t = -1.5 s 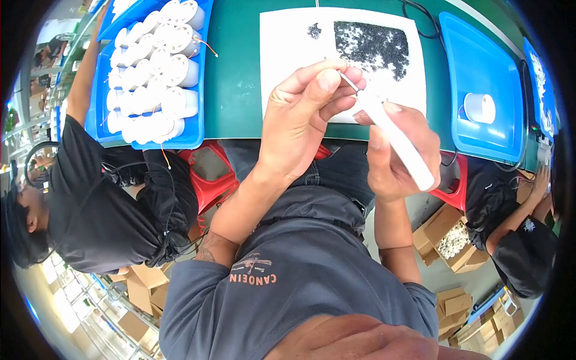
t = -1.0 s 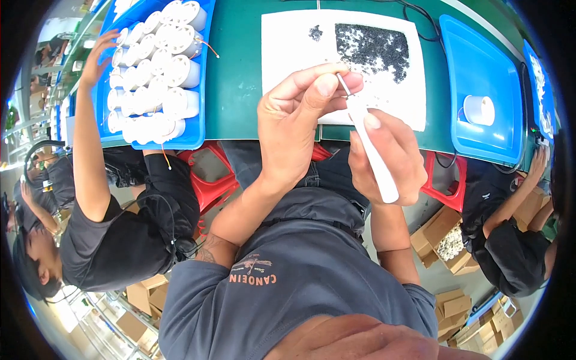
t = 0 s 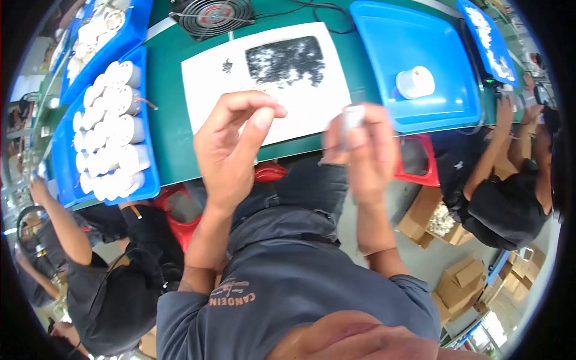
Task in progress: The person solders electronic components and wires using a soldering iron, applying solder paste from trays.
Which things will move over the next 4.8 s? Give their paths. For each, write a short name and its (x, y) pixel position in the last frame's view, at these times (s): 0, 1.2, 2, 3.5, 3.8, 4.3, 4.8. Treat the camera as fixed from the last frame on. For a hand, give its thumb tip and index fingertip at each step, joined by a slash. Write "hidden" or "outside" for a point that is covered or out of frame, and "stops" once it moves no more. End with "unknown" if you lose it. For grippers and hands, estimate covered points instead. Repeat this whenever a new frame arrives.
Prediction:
white pen-shaped tool with metal tip: (352, 121) (344, 100) (236, 120) (338, 77) (334, 80) (336, 79) (260, 83)
white cylindrical housing with wires: (415, 83) (287, 84) (192, 78) (123, 4) hidden hidden hidden
left hand: (272, 116)/(271, 90) (302, 99)/(291, 68) (148, 90)/(192, 62) outside/(100, 14) outside (85, 94)/(86, 82) (146, 104)/(141, 88)
right hand: (351, 130)/(344, 109) (319, 111)/(328, 77) (232, 127)/(227, 104) (331, 80)/(332, 55) (329, 87)/(329, 64) (326, 85)/(326, 54) (251, 87)/(247, 79)

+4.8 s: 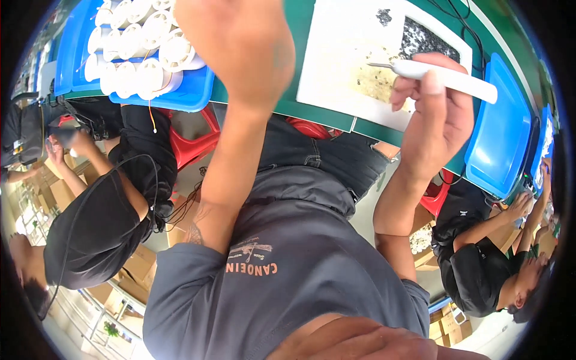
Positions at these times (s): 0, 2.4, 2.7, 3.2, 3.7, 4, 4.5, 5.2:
white pen-shaped tool with metal tip: (438, 76) (449, 53) (445, 55) (427, 63) (511, 131) (508, 189) (520, 160) (385, 72)
white cylindrical housing with wires: hidden hidden hidden (509, 165) (509, 165) (506, 166) (503, 113) outside
left hand: outside (313, 59)/(318, 50) (314, 58)/(319, 51) (310, 57)/(316, 48) (298, 56)/(302, 49) (306, 51)/(308, 45) (450, 110)/(490, 89) outside
right hand: (428, 72)/(422, 57) (441, 46)/(440, 37) (434, 48)/(437, 37) (421, 68)/(429, 53) (504, 140)/(514, 125) (507, 176)/(507, 175) (512, 138)/(512, 136) (377, 70)/(392, 51)

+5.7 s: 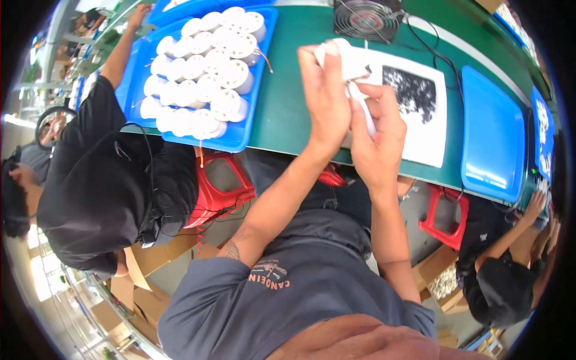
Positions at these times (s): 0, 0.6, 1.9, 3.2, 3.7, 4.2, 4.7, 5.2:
white pen-shaped tool with metal tip: (360, 104) (386, 77) (414, 103) (419, 103) (419, 99) (475, 140) (518, 200) (487, 138)
white cylindrical housing with wires: hidden hidden (494, 145) (494, 145) (494, 145) (494, 145) (497, 142) (445, 31)
white foam tray of small black parts: (387, 103) (387, 103) (383, 125) (387, 122) stops
left hand: (328, 47)/(332, 52) outside (336, 87)/(331, 59) (337, 86)/(331, 60) (333, 91)/(334, 65) (335, 92)/(337, 65) (487, 161)/(503, 145) (434, 5)/(445, 17)
right hand: (356, 105)/(360, 91) (386, 90)/(388, 66) (390, 102)/(396, 94) (400, 98)/(402, 93) (412, 98)/(405, 92) (482, 151)/(476, 121) (521, 222)/(526, 191) (489, 146)/(493, 122)

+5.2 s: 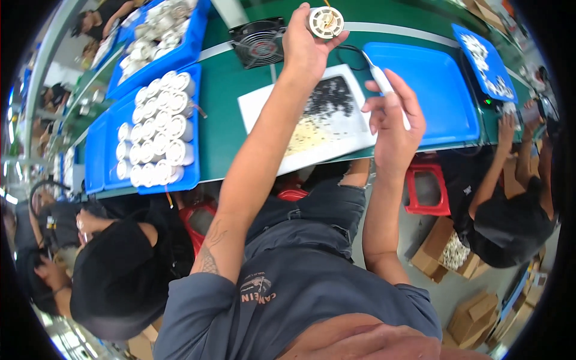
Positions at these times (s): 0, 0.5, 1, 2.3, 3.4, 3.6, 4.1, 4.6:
white pen-shaped tool with metal tip: (385, 88) (299, 77) (294, 75) (306, 92) (305, 96) (306, 93) (311, 88) (310, 89)
white cylindrical housing with wires: (325, 23) (273, 37) (272, 42) hidden hidden hidden hidden hidden
left hand: (302, 8)/(319, 12) (240, 31)/(263, 29) (249, 33)/(260, 41) (250, 129)/(242, 104) unknown
right hand: (389, 93)/(386, 72) (294, 77)/(292, 61) (288, 75)/(288, 64) (294, 93)/(296, 86) (293, 100)/(296, 94) (297, 92)/(299, 92) (302, 86)/(304, 85) (301, 87)/(302, 86)

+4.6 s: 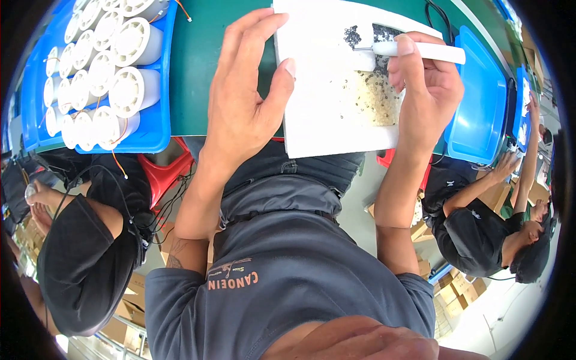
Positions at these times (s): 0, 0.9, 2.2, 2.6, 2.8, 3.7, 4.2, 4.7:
white pen-shaped tool with metal tip: (416, 51) (438, 77) (439, 78) (438, 78) (439, 79) (441, 81) (443, 82) (463, 115)
left hand: (286, 64)/(290, 19) (319, 68)/(334, 25) (301, 142)/(304, 81) (292, 114)/(303, 80) (308, 95)/(321, 53) (328, 105)/(341, 56) (341, 71)/(354, 50) outside
right hand: (404, 40)/(400, 36) (445, 79)/(432, 56) (451, 84)/(437, 57) (450, 83)/(435, 56) (450, 82)/(435, 58) (452, 83)/(438, 58) (453, 86)/(437, 61) (476, 134)/(469, 96)

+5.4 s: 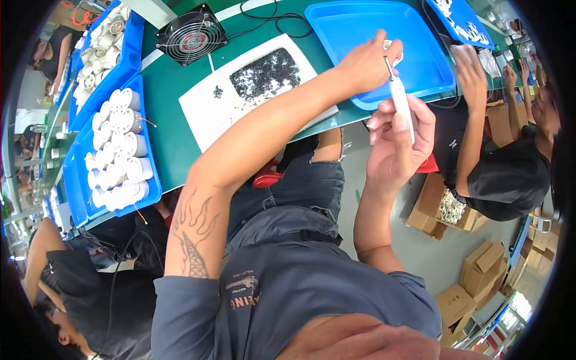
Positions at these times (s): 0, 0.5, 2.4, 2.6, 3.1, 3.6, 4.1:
white pen-shaped tool with metal tip: (400, 102) (333, 77) (400, 50) (275, 29) (245, 77) (245, 84) (245, 86)
white cylindrical housing with wires: (391, 51) (289, 21) hidden hidden hidden hidden hidden
white cylindrical housing with wires: hidden (379, 65) (371, 42) (243, 57) (155, 138) stops
left hand: (396, 77)/(396, 53) outside (136, 23)/(142, 14) (230, 76)/(213, 21) (146, 133)/(160, 120) (147, 136)/(162, 122) (149, 136)/(163, 122)
right hand: (402, 119)/(408, 97) (328, 81)/(332, 54) (374, 51)/(378, 49) (258, 49)/(260, 31) (237, 79)/(237, 71) (235, 87)/(238, 81) (234, 91)/(237, 83)

